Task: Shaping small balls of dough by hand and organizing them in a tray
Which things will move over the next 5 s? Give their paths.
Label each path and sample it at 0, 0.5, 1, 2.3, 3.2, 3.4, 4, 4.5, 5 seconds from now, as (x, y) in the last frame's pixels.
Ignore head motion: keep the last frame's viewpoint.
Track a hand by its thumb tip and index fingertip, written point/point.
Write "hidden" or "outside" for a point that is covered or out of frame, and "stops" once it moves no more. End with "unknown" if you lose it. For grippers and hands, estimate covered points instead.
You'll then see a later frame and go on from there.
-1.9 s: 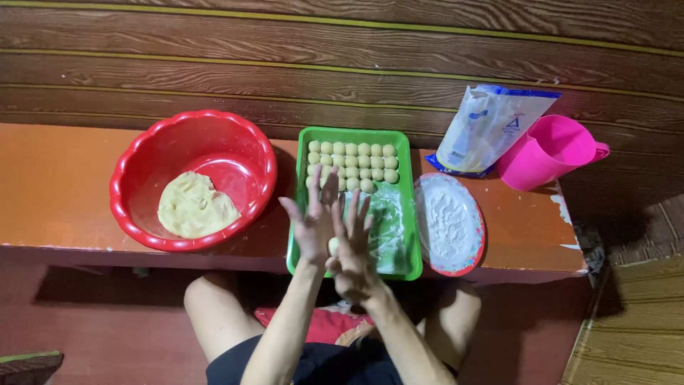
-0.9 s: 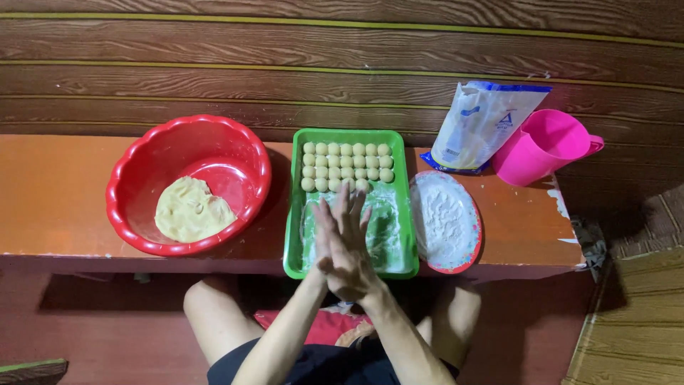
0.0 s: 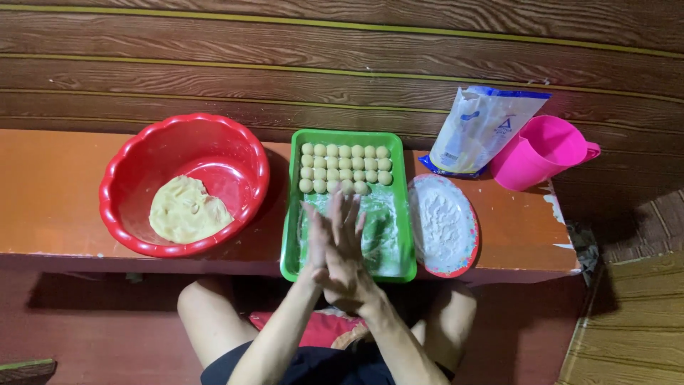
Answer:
small pale dough piece: hidden hidden hidden hidden hidden hidden (330, 233) (337, 229) (347, 215)
left hand: (304, 216)/(328, 185) (300, 205)/(343, 186) (323, 202)/(369, 202) (290, 212)/(345, 185) (277, 211)/(333, 179) (290, 192)/(339, 175) (295, 195)/(332, 178) (281, 197)/(327, 172) (356, 213)/(355, 202)
right hand: (315, 283)/(312, 209) (321, 272)/(320, 199) (332, 249)/(337, 185) (322, 252)/(328, 192) (327, 240)/(339, 182) (304, 270)/(306, 204) (347, 201)/(349, 175) (330, 240)/(337, 215) (348, 227)/(350, 206)

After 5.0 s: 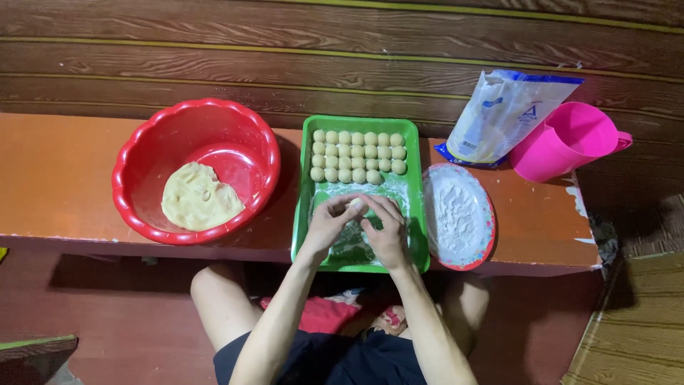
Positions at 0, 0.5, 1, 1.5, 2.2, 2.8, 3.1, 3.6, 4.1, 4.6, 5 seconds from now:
left hand: (366, 203)/(365, 192) (356, 204)/(360, 198) (351, 202)/(359, 199) (350, 206)/(358, 199) (345, 206)/(356, 203) (350, 203)/(358, 209) (355, 206)/(360, 199) (354, 211)/(356, 201) (356, 207)/(358, 197) (352, 206)/(356, 196) (350, 205)/(355, 200)

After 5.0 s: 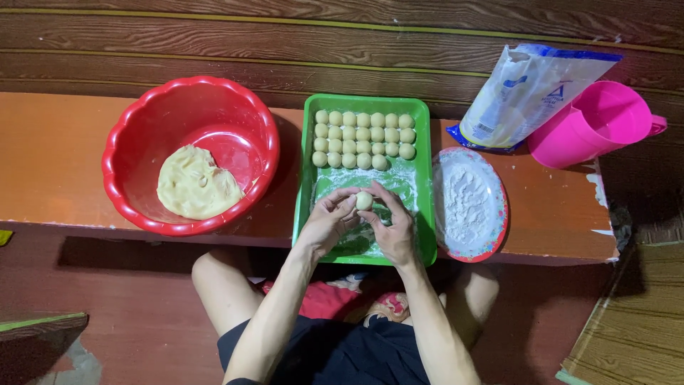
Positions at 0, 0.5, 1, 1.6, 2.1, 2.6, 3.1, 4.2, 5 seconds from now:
small pale dough piece: (363, 201) (363, 202) (361, 198) (362, 199) (364, 200) (365, 202) (364, 202) hidden (340, 226)
left hand: (355, 196)/(360, 190) (360, 198)/(362, 190) (357, 200)/(358, 189) (356, 196)/(359, 194) (364, 203)/(367, 198) (362, 198)/(371, 201) (355, 198)/(366, 201) (310, 189)/(351, 157) (292, 186)/(347, 162)
right hand: (359, 214)/(372, 182) (357, 213)/(364, 185) (361, 210)/(365, 187) (359, 214)/(368, 186) (362, 211)/(365, 188) (360, 212)/(368, 186) (361, 214)/(366, 189) (372, 196)/(372, 156) (363, 212)/(357, 196)

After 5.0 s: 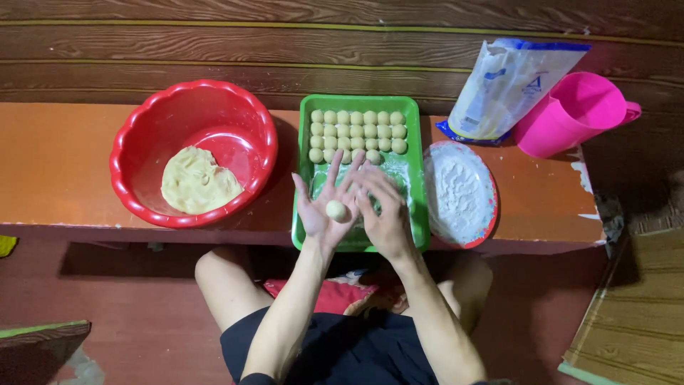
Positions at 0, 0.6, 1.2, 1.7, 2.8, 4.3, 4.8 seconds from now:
small pale dough piece: (336, 210) (353, 202) (398, 173) (386, 157) (387, 158) (361, 200) (360, 202)
left hand: (289, 172)/(340, 149) (294, 173)/(345, 158) (347, 198)/(339, 178) (349, 208)/(348, 193) (350, 208)/(350, 193) (336, 197)/(340, 187) (338, 199)/(341, 189)
right hand: (356, 192)/(350, 178) (347, 213)/(352, 187) (390, 181)/(397, 163) (383, 165)/(381, 145) (383, 165)/(387, 152) (362, 206)/(373, 182) (361, 205)/(371, 172)

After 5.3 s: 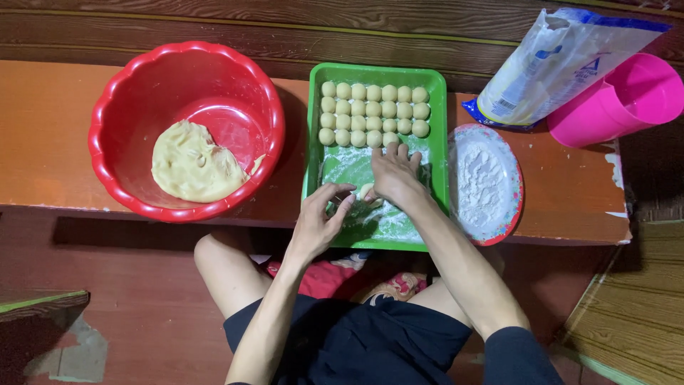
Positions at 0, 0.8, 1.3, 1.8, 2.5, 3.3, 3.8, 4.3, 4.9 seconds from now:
small pale dough piece: (368, 192) (383, 188) (380, 192) hidden hidden (384, 186) (391, 188) (406, 193) (408, 192)
left hand: (354, 199)/(358, 189) (354, 201)/(357, 191) (354, 202)/(357, 191) (355, 200)/(359, 190) (363, 201)/(365, 191) (362, 208)/(364, 198) (368, 213)/(366, 205) (397, 239)/(410, 193) (399, 245)/(410, 193)
right hand: (367, 199)/(380, 163) (379, 192)/(391, 184) (387, 192)/(383, 192) (367, 231)/(371, 193) (368, 232)/(372, 192) (371, 217)/(380, 171) (374, 215)/(372, 183) (423, 177)/(422, 157) (439, 172)/(429, 161)

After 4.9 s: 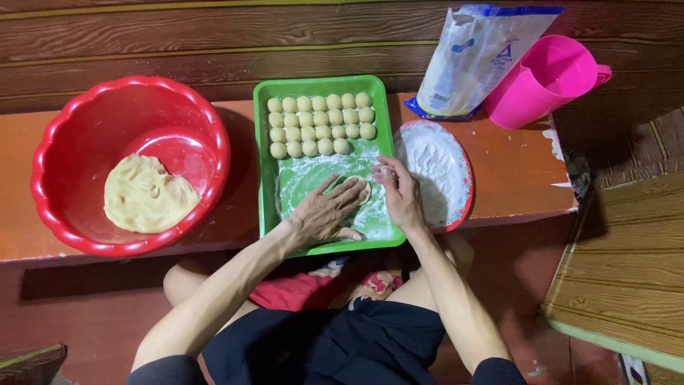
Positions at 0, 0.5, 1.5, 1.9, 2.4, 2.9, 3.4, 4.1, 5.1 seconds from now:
small pale dough piece: (363, 192) (364, 194) (355, 196) (331, 191) (316, 198) (303, 205) (302, 208) (307, 212) (308, 213)
left hand: (361, 244)/(366, 193) (367, 241)/(372, 189) (347, 189)/(354, 185) (323, 189)/(322, 176) (278, 191)/(277, 177) (275, 190)/(283, 176) (276, 189)/(286, 176) (276, 191)/(284, 175) (299, 203)/(298, 186)
right hand: (384, 169)/(376, 160) (387, 169)/(377, 161) (383, 171)/(376, 163) (329, 201)/(330, 186) (309, 197)/(303, 188) (310, 238)/(322, 224) (312, 234)/(327, 227) (319, 206)/(307, 196) (306, 213)/(302, 200)

